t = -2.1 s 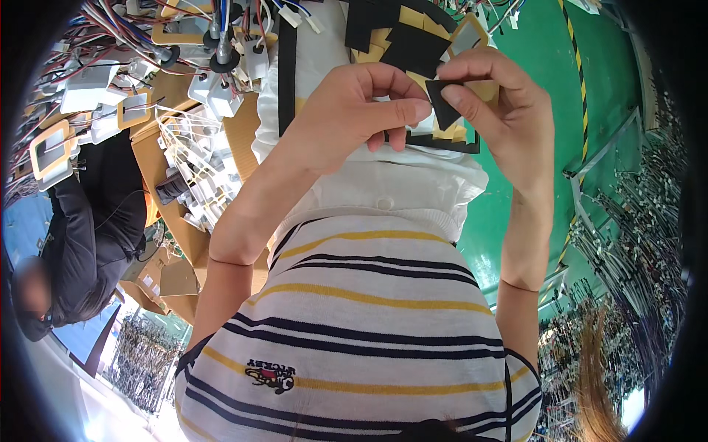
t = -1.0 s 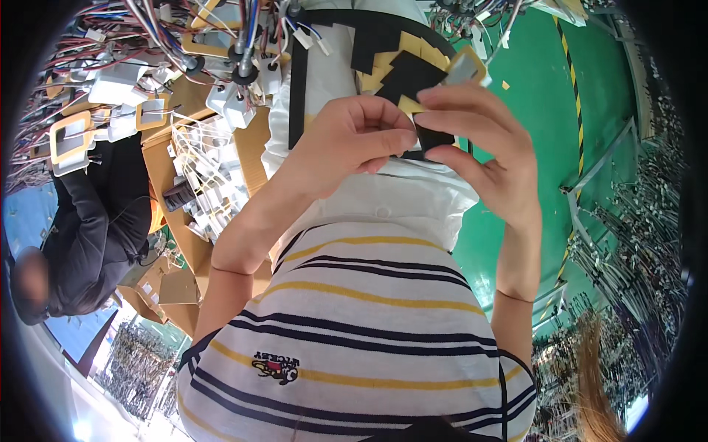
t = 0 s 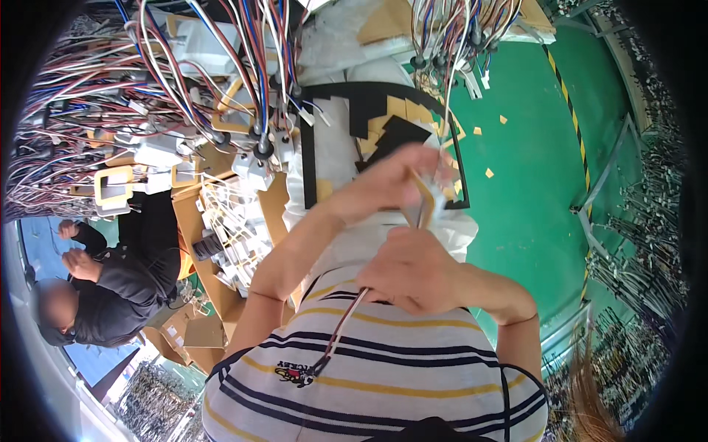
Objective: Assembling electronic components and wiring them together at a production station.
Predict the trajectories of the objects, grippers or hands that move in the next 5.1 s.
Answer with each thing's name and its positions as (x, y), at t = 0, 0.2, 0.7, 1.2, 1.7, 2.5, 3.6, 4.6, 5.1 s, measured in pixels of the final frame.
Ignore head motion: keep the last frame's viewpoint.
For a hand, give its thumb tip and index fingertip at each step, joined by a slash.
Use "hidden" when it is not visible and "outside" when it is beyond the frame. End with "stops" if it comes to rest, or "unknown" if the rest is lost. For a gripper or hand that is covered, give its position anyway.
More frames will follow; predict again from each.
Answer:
white plastic housing with yellow rim: (425, 201) (419, 208) (373, 200) (371, 218) (382, 278) (384, 292) (383, 277) (382, 282) (392, 268)
red and white wire harness with black grommet: (356, 304) (442, 154) (532, 117) (475, 170) (488, 230) (462, 206) (502, 200) (501, 195) (503, 139)
left hand: (418, 192)/(443, 155) (428, 221)/(442, 199) (378, 224)/(392, 195) (375, 243)/(396, 215) (390, 288)/(398, 265) (387, 299)/(399, 282) (389, 277)/(400, 265) (389, 292)/(393, 267) (394, 271)/(397, 253)
right hand: (368, 302)/(367, 286) (356, 298)/(360, 272) (506, 115)/(484, 128) (400, 216)/(392, 202) (397, 261)/(399, 253) (404, 247)/(400, 249) (397, 262)/(394, 257) (398, 273)/(394, 264) (409, 254)/(403, 248)

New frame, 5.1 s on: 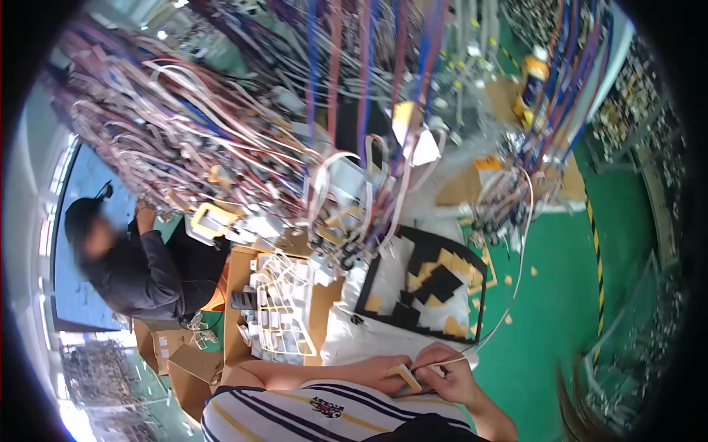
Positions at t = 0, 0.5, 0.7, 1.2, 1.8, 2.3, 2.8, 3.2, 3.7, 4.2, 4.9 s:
black adhesive foam pad: hidden hidden hidden hidden hidden hidden hidden hidden (431, 323) (427, 311) (420, 295)
white plastic housing with yellow rim: (403, 379) (400, 377) (398, 377) (413, 315) (419, 312) (415, 302) (414, 336) (426, 327) (421, 325) (427, 350) (422, 309)
red and white wire harness with black grommet: (511, 304) (515, 303) (507, 307) (515, 291) (515, 297) (496, 274) (466, 284) (479, 288) (487, 284) (494, 319) (469, 261)
left hand: (403, 382)/(410, 370) (403, 387)/(410, 372) (401, 387)/(407, 374) (421, 327)/(425, 300) (423, 327)/(422, 293) (411, 329)/(416, 282) (400, 356)/(430, 309) (416, 342)/(435, 305) (420, 314)/(430, 304) (422, 349)/(430, 320) (414, 299)/(429, 280)
right hand: (419, 371)/(417, 366) (413, 373)/(416, 371) (409, 373)/(412, 373) (441, 301)/(435, 285) (430, 295)/(430, 291) (443, 294)/(450, 299) (427, 328)/(428, 330) (433, 335)/(435, 335) (428, 335)/(429, 334) (445, 339)/(447, 326) (420, 344)/(428, 337)

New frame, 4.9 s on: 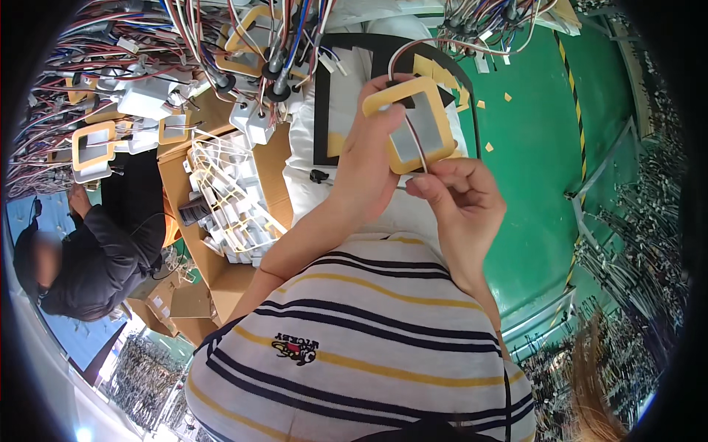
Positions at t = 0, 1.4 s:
white plastic housing with yellow rim: (410, 125) (280, 241)
red and white wire harness with black grommet: (470, 46) (310, 104)
left hand: (397, 109)/(408, 82) (212, 259)/(240, 19)
right hand: (421, 181)/(430, 168) (295, 257)/(301, 238)

